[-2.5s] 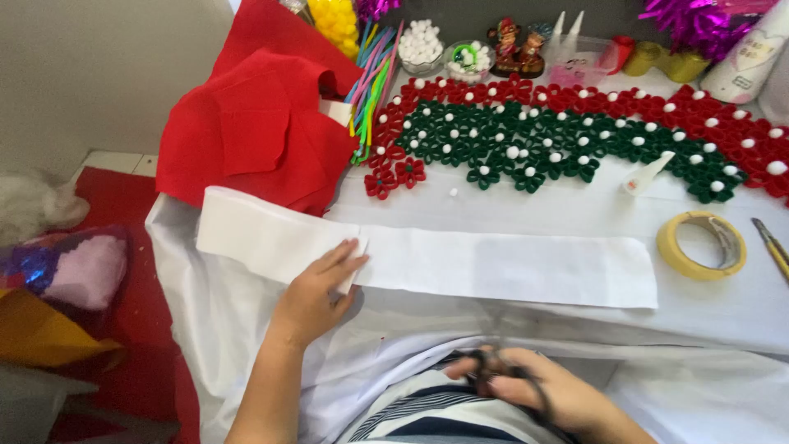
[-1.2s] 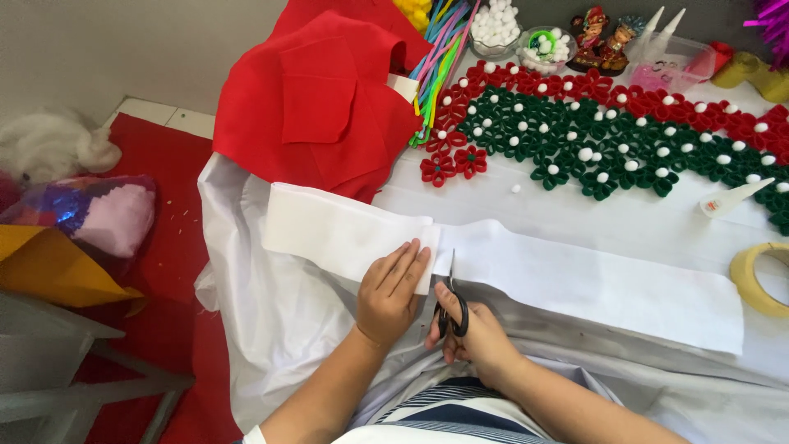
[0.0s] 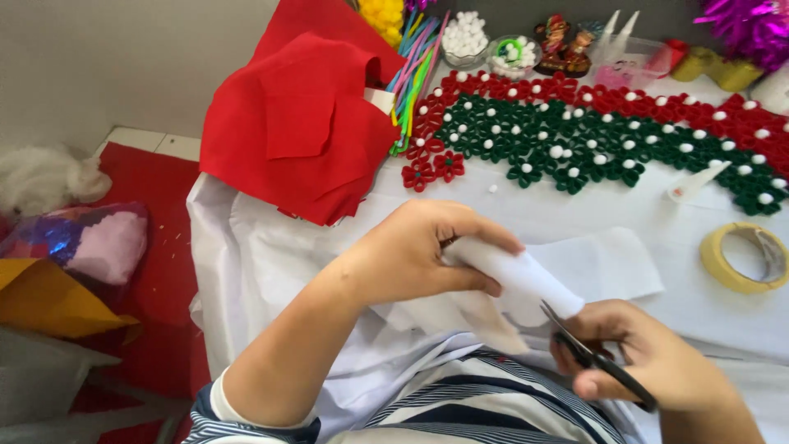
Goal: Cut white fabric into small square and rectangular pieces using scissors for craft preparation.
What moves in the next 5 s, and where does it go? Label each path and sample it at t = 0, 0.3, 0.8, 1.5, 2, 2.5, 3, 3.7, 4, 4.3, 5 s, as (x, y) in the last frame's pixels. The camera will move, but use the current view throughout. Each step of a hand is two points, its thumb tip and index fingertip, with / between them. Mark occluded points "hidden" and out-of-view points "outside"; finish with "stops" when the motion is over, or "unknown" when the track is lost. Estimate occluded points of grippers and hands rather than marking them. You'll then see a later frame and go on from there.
black-handled scissors: (592, 354) (689, 403) outside outside outside outside outside outside outside outside outside
long white fabric strip: (518, 284) (562, 339) (598, 390) (608, 336) (597, 337) (608, 364) (611, 371) (597, 382) (585, 394) (594, 413) (607, 440)
left hand: (488, 294)/(513, 250) (556, 355)/(541, 320) (634, 427)/(637, 389) (689, 342)/(684, 301) (621, 345)/(626, 293) (683, 409)/(694, 303) (665, 351)/(674, 332) (666, 389)/(673, 359) (613, 374)/(618, 352) (613, 406)/(628, 385) (623, 435)/(642, 417)
right hand: (576, 389)/(575, 376) outside/(666, 420) outside (675, 380)/outside (698, 364)/outside (735, 368)/outside (750, 382)/outside (711, 382)/outside outside outside outside

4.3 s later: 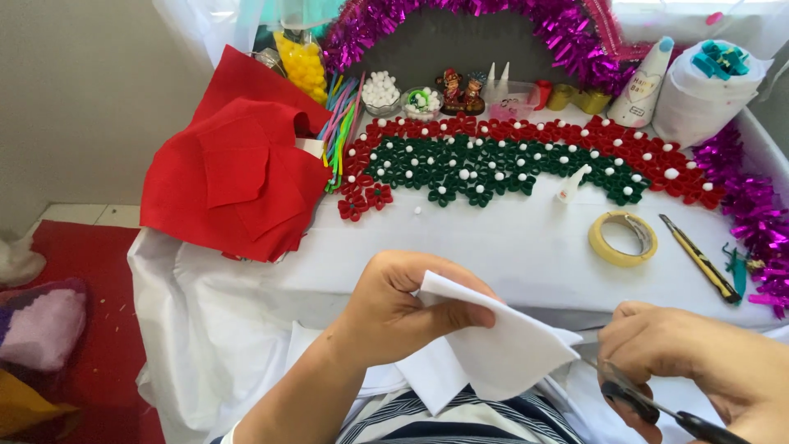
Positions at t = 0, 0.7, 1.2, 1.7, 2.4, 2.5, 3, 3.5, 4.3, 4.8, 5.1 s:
black-handled scissors: (644, 402) (631, 395) (616, 393) (603, 393) (576, 390) (568, 386) (579, 325) (448, 371) (652, 322) (668, 304) (679, 291)
long white fabric strip: (487, 345) (501, 365) (500, 368) (506, 378) (494, 394) (492, 393) (484, 368) (404, 354) (376, 319) (24, 98) (166, 49)
small folded white fabric piece: hidden hidden hidden hidden hidden hidden hidden hidden (575, 361) (578, 344) (580, 333)
left hand: (484, 323)/(488, 304) (496, 345)/(502, 326) (496, 345)/(502, 326) (506, 359)/(515, 344) (513, 376)/(517, 358) (508, 373)/(514, 360) (501, 357)/(509, 336) (405, 324)/(412, 291) (283, 344)/(288, 317) outside (170, 79)/(126, 57)
right hand: outside/(670, 430) (644, 442)/(606, 392) (635, 431)/(604, 394) (620, 442)/(583, 388) (587, 436)/(549, 397) (572, 432)/(578, 402) (567, 385)/(533, 329) (433, 405)/(426, 355) (612, 381)/(618, 314) unknown

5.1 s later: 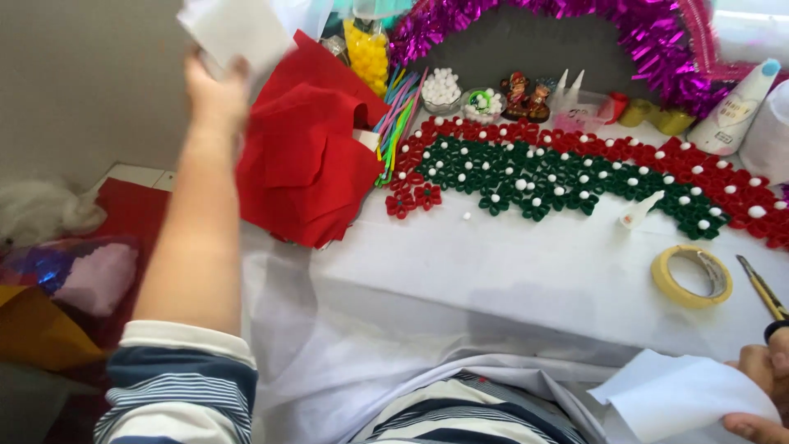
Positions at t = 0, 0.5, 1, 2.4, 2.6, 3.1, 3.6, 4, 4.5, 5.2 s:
black-handled scissors: (760, 345) outside (677, 303) (635, 314) (647, 316) (725, 378) (731, 392) (767, 399) (761, 393) (641, 402)
long white fabric strip: (240, 35) (292, 157) stops
small folded white fabric piece: (633, 371) (641, 351) (533, 300) (529, 301) (533, 303) (573, 363) (567, 370) (572, 393) (566, 386) (566, 406)
left hand: (239, 64)/(203, 40) (420, 206)/(409, 167) (481, 268)/(508, 281) (498, 312)/(516, 271) (498, 318)/(515, 270) (463, 272)/(467, 238) (541, 352)/(533, 349) (546, 355)/(560, 340) (549, 359)/(540, 348) (556, 394)/(550, 384)

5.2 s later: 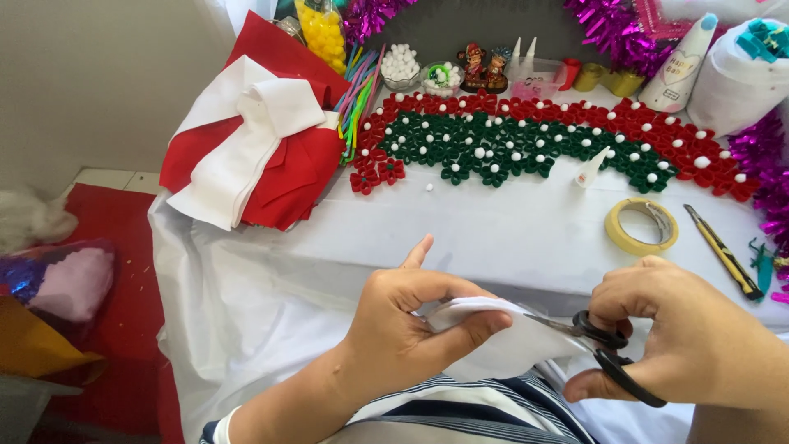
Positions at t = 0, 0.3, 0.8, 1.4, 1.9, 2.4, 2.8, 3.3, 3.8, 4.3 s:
black-handled scissors: (589, 340) (603, 334) (558, 333) (587, 323) (593, 321) (666, 288) (680, 310) (637, 306) (641, 298) (643, 306)
small folded white fabric piece: (505, 339) (506, 341) (497, 349) (491, 363) (492, 364) (528, 305) (521, 321) (505, 323) (499, 332) (499, 333)
left hand: (497, 330)/(491, 321) (493, 325)/(487, 319) (503, 349)/(500, 338) (508, 361)/(491, 339) (506, 360)/(474, 352) (496, 309)/(503, 292) (486, 294)/(498, 279) (515, 322)/(511, 274) (508, 348)/(504, 251) (499, 336)/(493, 278)
right hand: (568, 407)/(620, 360) (579, 407)/(642, 348) (540, 403)/(594, 355) (584, 388)/(663, 330) (587, 369)/(686, 323) (559, 313)/(624, 255) (555, 305)/(635, 258) (533, 319)/(597, 268) (533, 321)/(597, 269) (533, 323)/(592, 272)

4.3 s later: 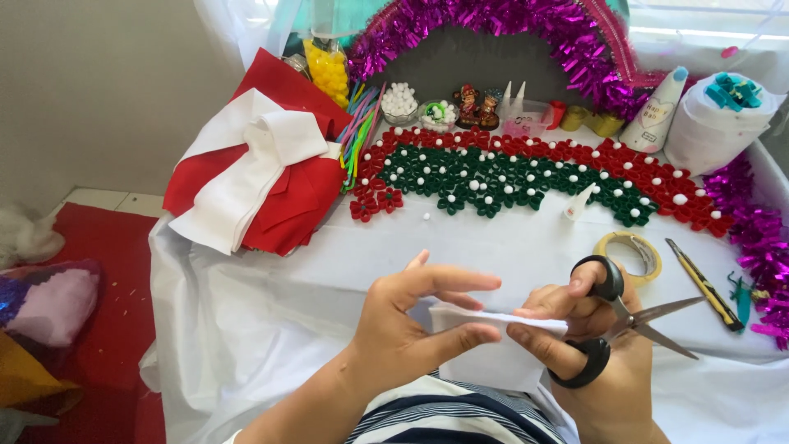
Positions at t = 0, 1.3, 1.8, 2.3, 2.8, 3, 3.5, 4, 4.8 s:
black-handled scissors: (621, 322) (628, 298) (628, 294) (637, 295) (623, 299) (608, 295) (618, 299) (627, 322) (630, 326)
small folded white fabric piece: (493, 348) (498, 327) (496, 323) (497, 316) (494, 320) (490, 325) (494, 324) stops
left hand: (493, 349)/(488, 296) (472, 312)/(479, 299) (470, 308)/(476, 293) (465, 299)/(473, 285) (479, 310)/(489, 299) (482, 312)/(486, 304) (469, 303)/(472, 307) (467, 308)/(463, 305) (483, 314)/(482, 296)
right hand: (524, 339)/(576, 292) (541, 309)/(585, 276) (541, 301)/(590, 272) (549, 305)/(599, 271) (532, 314)/(581, 276) (523, 314)/(568, 275) (530, 312)/(580, 277) (528, 316)/(588, 288) (526, 314)/(581, 287)

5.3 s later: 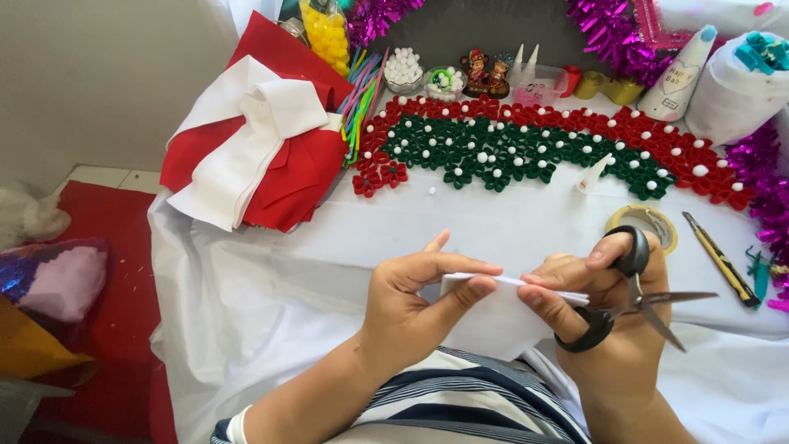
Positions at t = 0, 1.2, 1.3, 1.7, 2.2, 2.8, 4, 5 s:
black-handled scissors: (629, 298) (550, 241) (544, 243) (544, 256) (555, 253) (552, 257) (573, 312) (675, 363)
small folded white fabric piece: (503, 314) (484, 241) (481, 241) (484, 244) (484, 243) (484, 247) (469, 306) (445, 340)
left hand: (491, 291)/(492, 276) (446, 227)/(425, 190) (448, 225)/(433, 195) (449, 243)/(447, 233) (440, 261)/(446, 226) (436, 305)/(439, 242) (460, 296)/(454, 279) (442, 338)/(431, 322)
right hand: (530, 297)/(598, 260) (530, 250)/(563, 237) (528, 253)/(561, 240) (537, 259)/(553, 244) (537, 263)/(562, 252) (536, 255)/(555, 242) (497, 305)/(553, 276) (587, 425)/(559, 327)

